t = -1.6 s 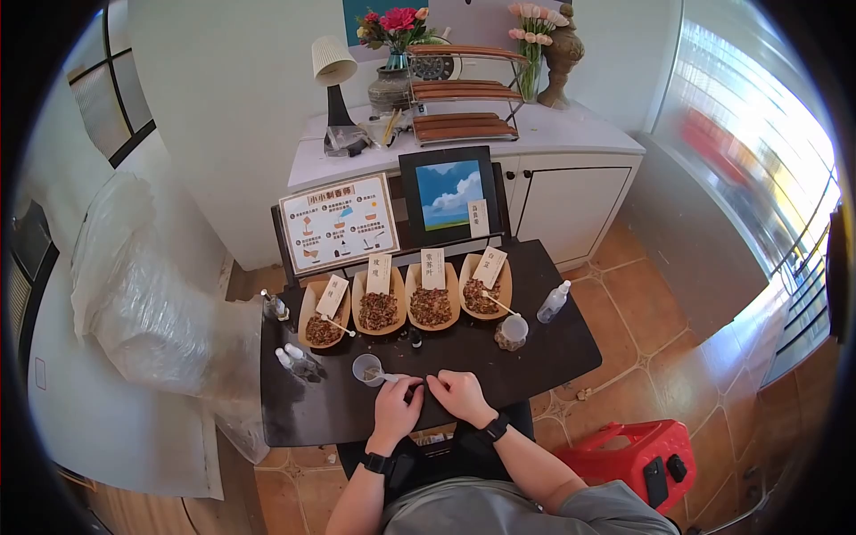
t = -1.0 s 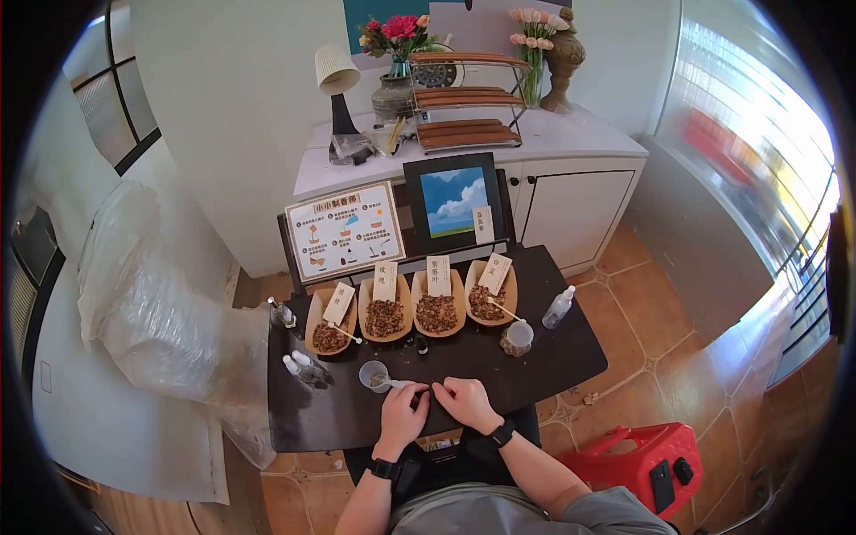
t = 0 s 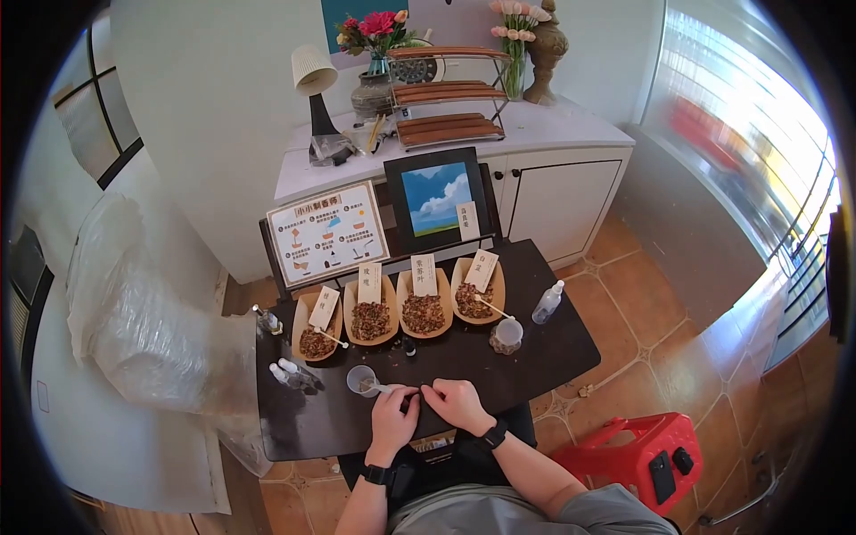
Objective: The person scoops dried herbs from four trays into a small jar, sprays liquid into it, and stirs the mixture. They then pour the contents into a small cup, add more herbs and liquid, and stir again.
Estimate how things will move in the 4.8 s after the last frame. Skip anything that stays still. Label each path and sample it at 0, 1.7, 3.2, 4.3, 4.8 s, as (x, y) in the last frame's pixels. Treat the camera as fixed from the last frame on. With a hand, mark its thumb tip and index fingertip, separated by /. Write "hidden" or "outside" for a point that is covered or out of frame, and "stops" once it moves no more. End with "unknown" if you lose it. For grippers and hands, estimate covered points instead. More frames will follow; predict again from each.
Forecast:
small clear jar of dried herbs: (504, 338) (504, 338) (424, 390) stops
round gray jar lid: (510, 330) (510, 330) (423, 384) (490, 356) (497, 352)
left hand: (417, 398)/(415, 391) (416, 396)/(414, 391) (426, 405)/(412, 373) (429, 401)/(405, 380) (379, 412)/(370, 419)
right hand: (423, 389)/(438, 397) (423, 390)/(439, 398) (419, 401)/(425, 378) (477, 365)/(486, 344) (421, 401)/(429, 364)

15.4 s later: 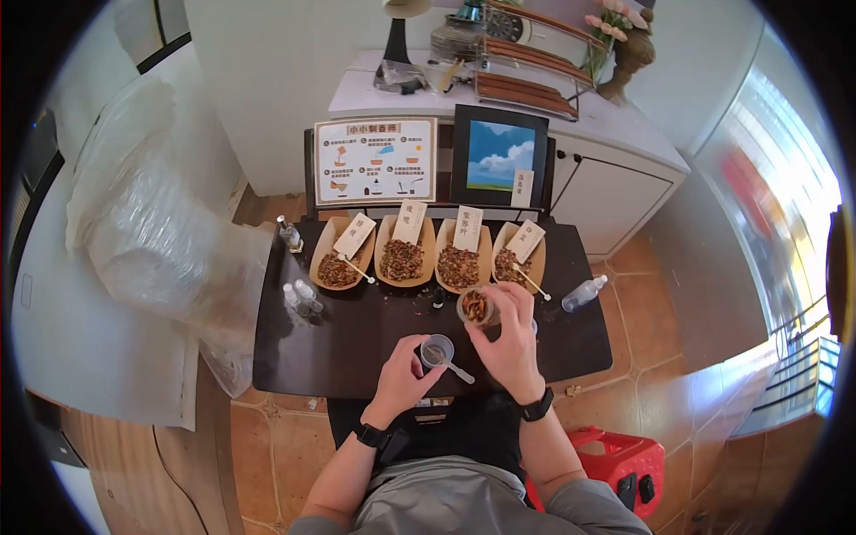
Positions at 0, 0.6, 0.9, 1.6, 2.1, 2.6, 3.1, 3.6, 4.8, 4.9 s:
small clear jar of dried herbs: (477, 309) (497, 308) stops
black-capped dropper: (439, 294) (439, 294) (442, 297) (451, 304) (437, 338) (435, 339) (438, 344) (451, 286) (450, 295) (448, 305)
right hand: (475, 327)/(486, 291) (488, 321)/(518, 290) (449, 305)/(457, 277) (455, 314)/(458, 303) (445, 340)/(447, 332) (445, 342)/(449, 334) (445, 344)/(448, 337) (459, 286)/(462, 279) (460, 296)/(463, 287) (457, 309)/(459, 299)

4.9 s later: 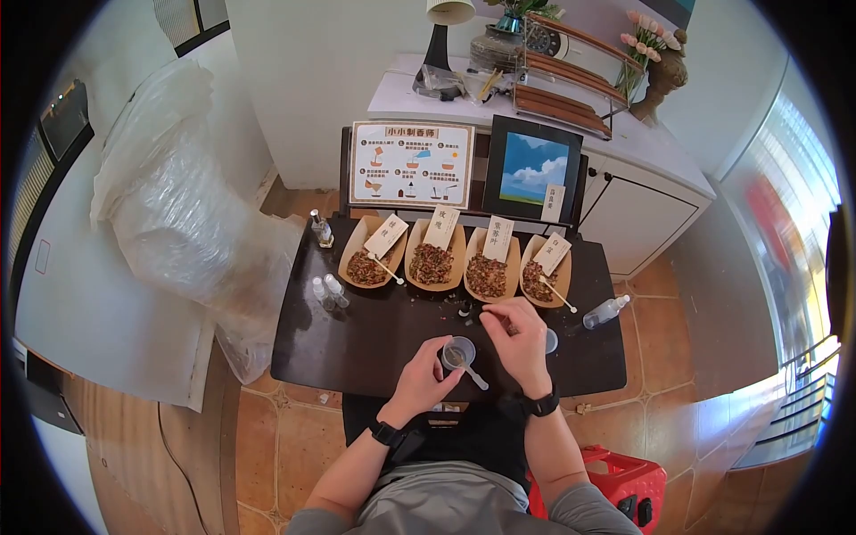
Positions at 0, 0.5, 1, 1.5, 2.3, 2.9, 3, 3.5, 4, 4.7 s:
black-capped dropper: (476, 312) (462, 344) (480, 308) (471, 301) (473, 328) (465, 342) (478, 322) (471, 296) (466, 302) (467, 304)
left hand: (460, 373)/(449, 338) (460, 373)/(449, 338) (460, 373)/(449, 338) (460, 372)/(448, 338) (461, 372)/(448, 338) (461, 372)/(448, 338) (461, 373)/(449, 338) (461, 373)/(448, 338) (459, 373)/(448, 333) (432, 362)/(431, 336)
right hand: (485, 316)/(488, 307) (471, 342)/(473, 335) (485, 317)/(488, 309) (475, 299)/(480, 292) (480, 327)/(482, 319) (474, 336)/(475, 329) (482, 324)/(484, 316) (477, 298)/(481, 291) (475, 304)/(480, 292) (492, 360)/(492, 353)

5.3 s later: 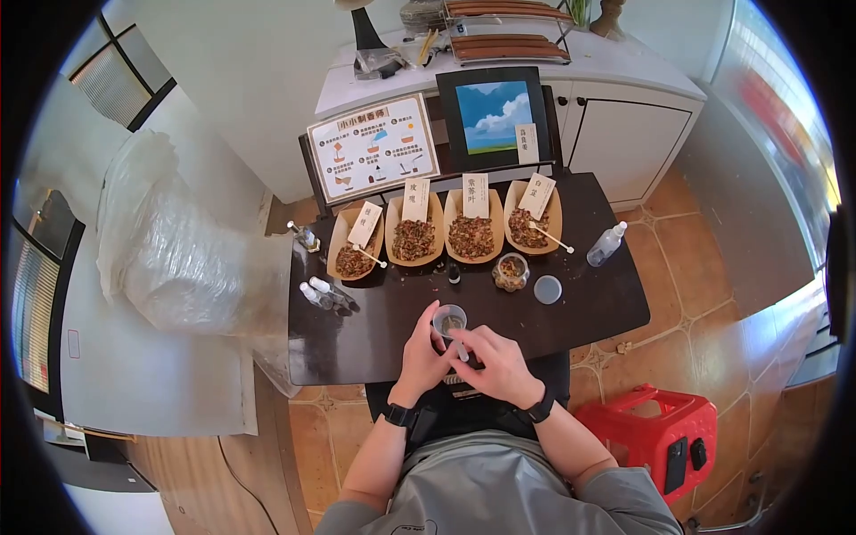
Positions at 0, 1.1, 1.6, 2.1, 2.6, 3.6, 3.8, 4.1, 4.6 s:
right hand: (460, 353)/(457, 335) (468, 339)/(466, 335) (470, 340)/(469, 334) (457, 342)/(457, 337) (460, 340)/(461, 331) (460, 336)/(460, 330) stops

